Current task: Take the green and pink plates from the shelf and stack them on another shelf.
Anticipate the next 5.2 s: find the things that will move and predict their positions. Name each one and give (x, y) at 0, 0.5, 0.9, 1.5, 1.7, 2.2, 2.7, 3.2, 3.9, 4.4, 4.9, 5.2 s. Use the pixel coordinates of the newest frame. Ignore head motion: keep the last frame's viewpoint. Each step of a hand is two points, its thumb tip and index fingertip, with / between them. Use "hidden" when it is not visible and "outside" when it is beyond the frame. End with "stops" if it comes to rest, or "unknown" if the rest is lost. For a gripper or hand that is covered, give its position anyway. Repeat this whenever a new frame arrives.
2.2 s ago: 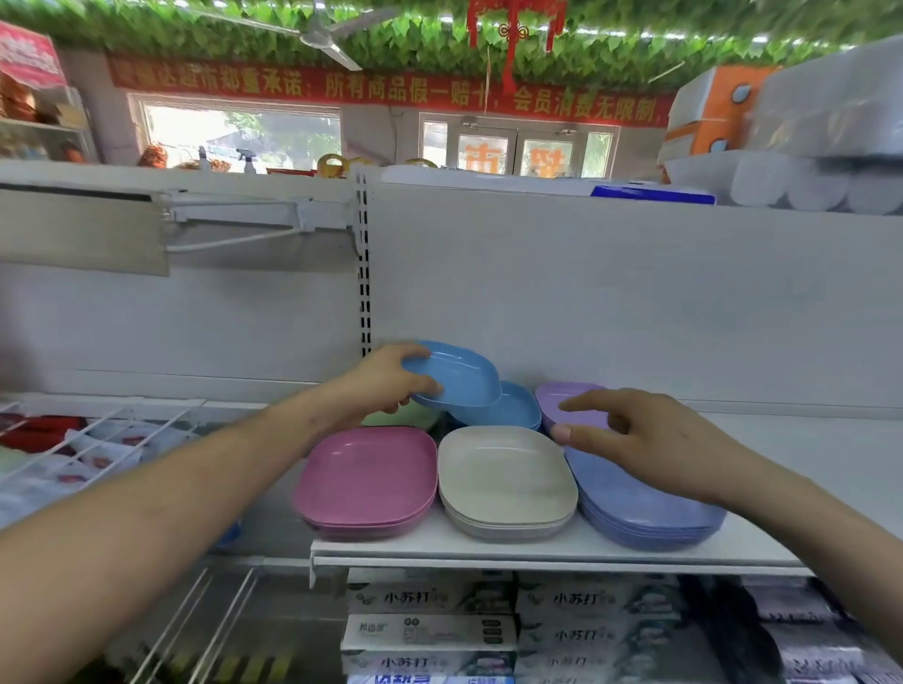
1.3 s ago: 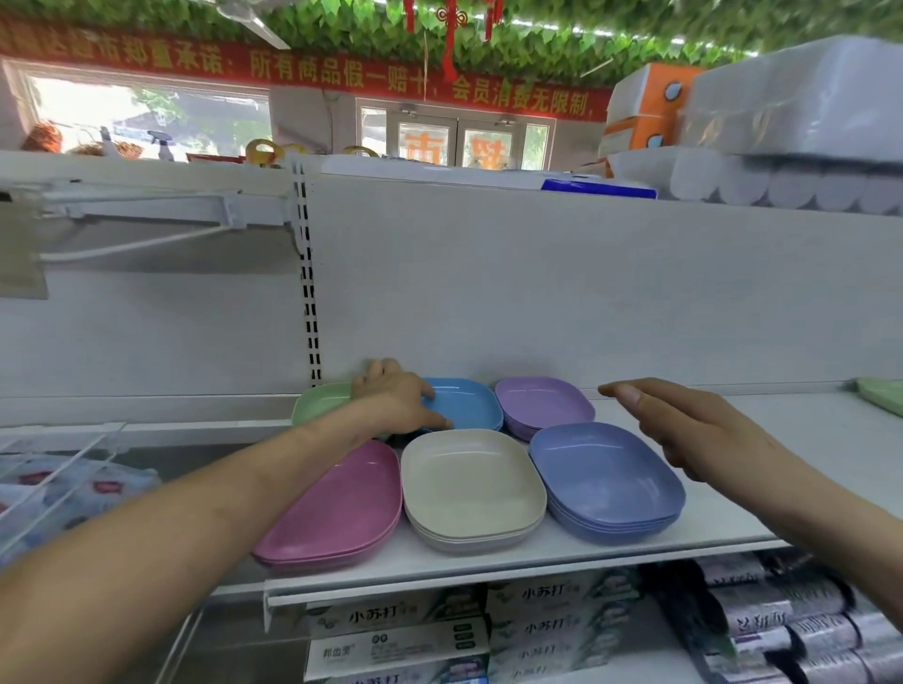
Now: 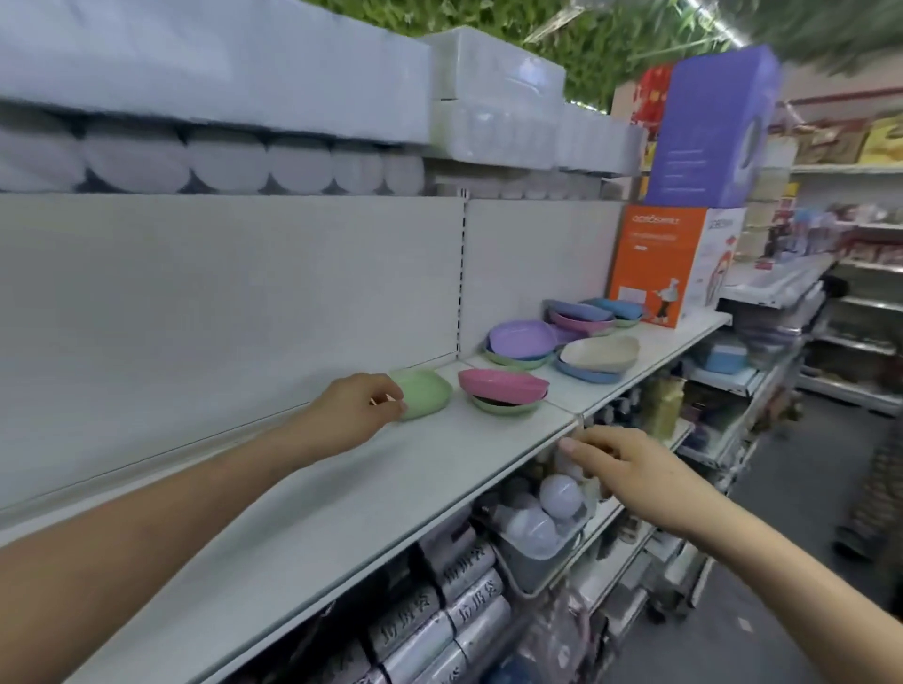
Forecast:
small green plate: (415, 394) (407, 395) (403, 397) (366, 417) (327, 447) outside hidden hidden hidden hidden outside outside
pink plate: (502, 385) (502, 385) (501, 384) (514, 366) (479, 374) (283, 462) outside hidden hidden hidden hidden hidden
left hand: (402, 403)/(404, 403) (390, 393)/(384, 389) (378, 399)/(387, 389) (328, 412)/(363, 401) (298, 443)/(322, 425) outside unknown
right hand: (562, 436)/(576, 472) (540, 366)/(543, 380) (528, 385)/(531, 363) (557, 360)/(521, 335) (519, 364)/(490, 344) (318, 501)/(294, 403) unknown

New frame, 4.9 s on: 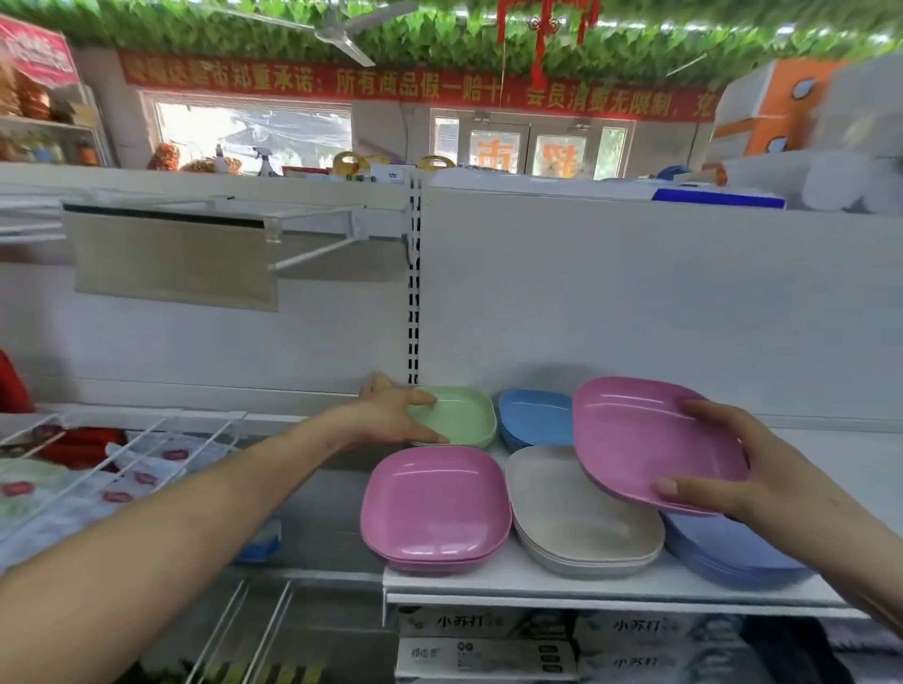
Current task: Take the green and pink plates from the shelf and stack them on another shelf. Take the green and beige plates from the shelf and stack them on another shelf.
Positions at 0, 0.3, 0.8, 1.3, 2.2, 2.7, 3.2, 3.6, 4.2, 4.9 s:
pink plate: (657, 443) (627, 442) (460, 467) (436, 498) (438, 506) stops
left hand: (447, 441)/(433, 398) (444, 435)/(431, 394) (329, 395)/(326, 380) (277, 417)/(275, 404) (492, 391)/(496, 377) outside outside outside outside outside
right hand: (659, 492)/(676, 401) (629, 490)/(644, 400) (456, 514)/(490, 405) (440, 539)/(486, 491) (634, 460)/(636, 446) outside outside outside outside outside

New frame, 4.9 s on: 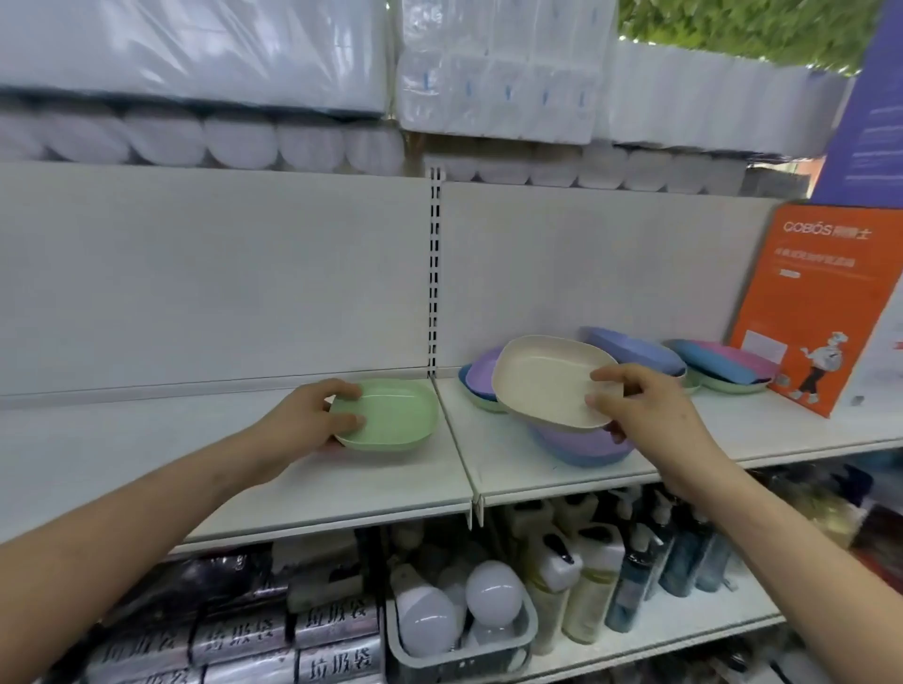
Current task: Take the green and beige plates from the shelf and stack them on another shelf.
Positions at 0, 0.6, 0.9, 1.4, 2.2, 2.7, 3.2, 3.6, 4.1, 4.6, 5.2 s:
small green plate: (384, 413) outside outside hidden hidden outside outside outside outside outside outside
beige plate: (556, 382) (240, 406) outside outside outside outside outside outside outside outside outside
left hand: (357, 424)/(363, 400) outside outside unknown
right hand: (595, 395)/(592, 376) (260, 442)/(272, 376) outside outside outside outside outside outside outside outside outside

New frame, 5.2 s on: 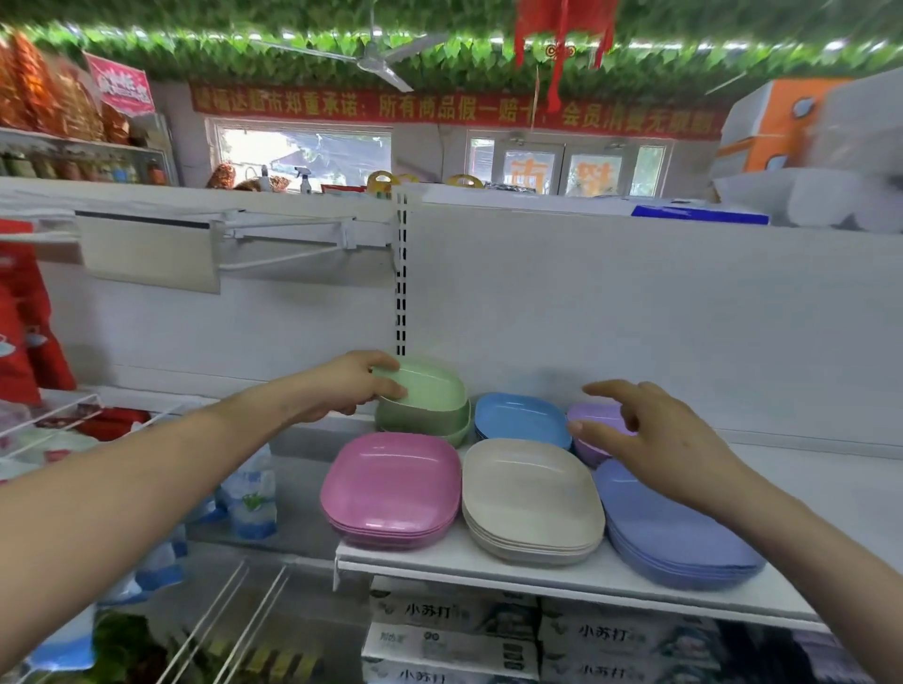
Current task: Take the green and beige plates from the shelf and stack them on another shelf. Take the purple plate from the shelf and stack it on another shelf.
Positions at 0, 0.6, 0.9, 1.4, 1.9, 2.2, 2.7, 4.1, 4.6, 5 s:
small green plate: (420, 386) (431, 412) (432, 411) (464, 419) stops
left hand: (404, 392)/(401, 369) (423, 432)/(420, 395) (424, 420)/(412, 390) (573, 381)/(552, 369) outside outside outside outside outside outside
right hand: (574, 423)/(584, 388) (568, 410)/(582, 390) (566, 412)/(582, 393) (645, 424)/(658, 407) outside outside unknown

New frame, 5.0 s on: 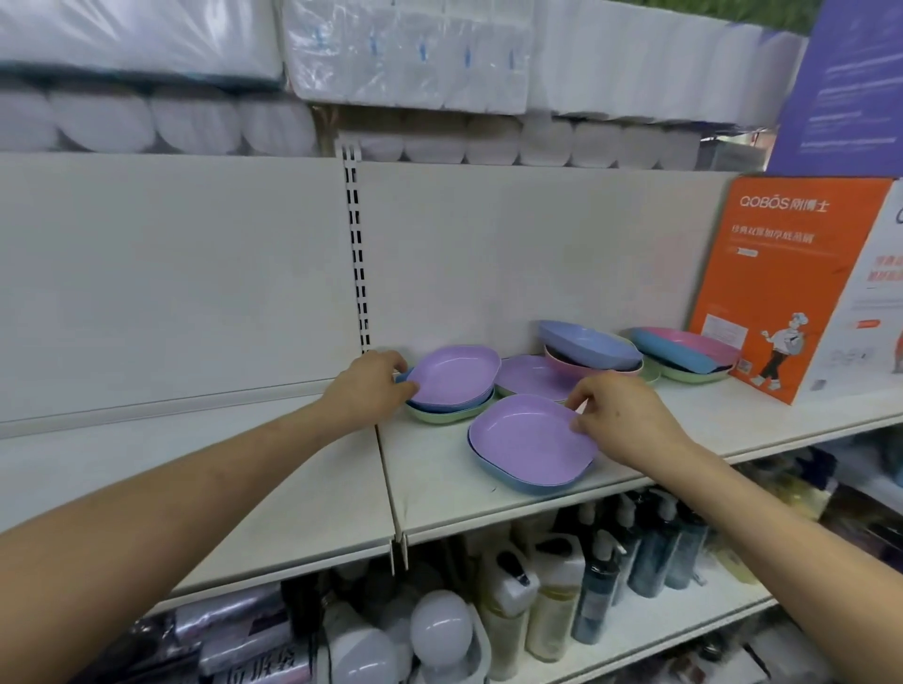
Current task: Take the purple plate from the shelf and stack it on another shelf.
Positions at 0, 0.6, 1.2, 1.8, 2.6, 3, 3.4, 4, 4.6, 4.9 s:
small purple plate: (532, 440) (554, 410) (559, 399) (562, 400) (541, 389) (464, 390) (284, 414) outside outside outside
small purple plate: (453, 375) (455, 375) (447, 376) (449, 369) (424, 356) (352, 392) (106, 454) hidden hidden hidden
left hand: (414, 383)/(405, 374) (410, 385)/(405, 378) (392, 368)/(396, 366) (398, 346)/(395, 345) (373, 374)/(400, 374) (296, 406)/(329, 400) (97, 482)/(98, 422) unknown
right hand: (578, 421)/(569, 409) (611, 395)/(598, 388) (613, 387)/(601, 378) (618, 383)/(601, 369) (558, 397)/(558, 361) (467, 410)/(481, 361) (268, 449)/(306, 369) outside outside outside

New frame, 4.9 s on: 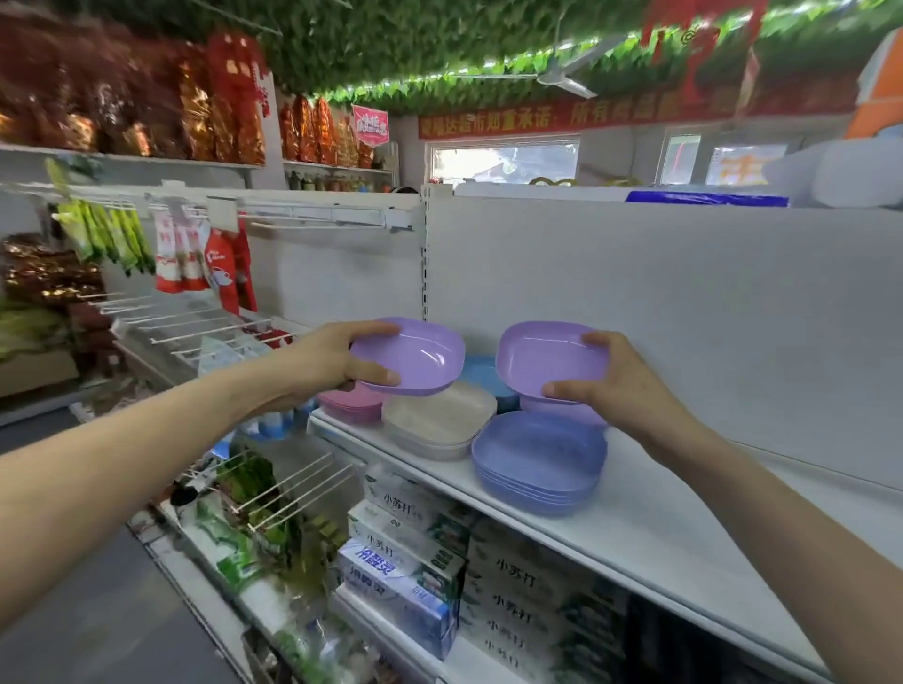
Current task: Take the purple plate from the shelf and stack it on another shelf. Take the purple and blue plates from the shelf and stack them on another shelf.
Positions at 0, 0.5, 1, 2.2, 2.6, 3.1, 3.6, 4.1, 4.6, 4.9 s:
small purple plate: (552, 361) (579, 385) (563, 395) hidden hidden hidden hidden hidden hidden hidden
small purple plate: (408, 355) (470, 338) (473, 331) (569, 396) (573, 400) (596, 402) hidden hidden hidden hidden
left hand: (397, 377)/(401, 330) (457, 356)/(471, 318) (460, 346)/(475, 313) (556, 408)/(561, 376) (559, 417)/(565, 385) (610, 405)/(616, 395) outside unknown
right hand: (547, 387)/(585, 333) (567, 397)/(613, 370) (550, 410)/(589, 387) (631, 386)/(638, 375) (641, 398)/(651, 386) (720, 426)/(731, 426) outside unknown

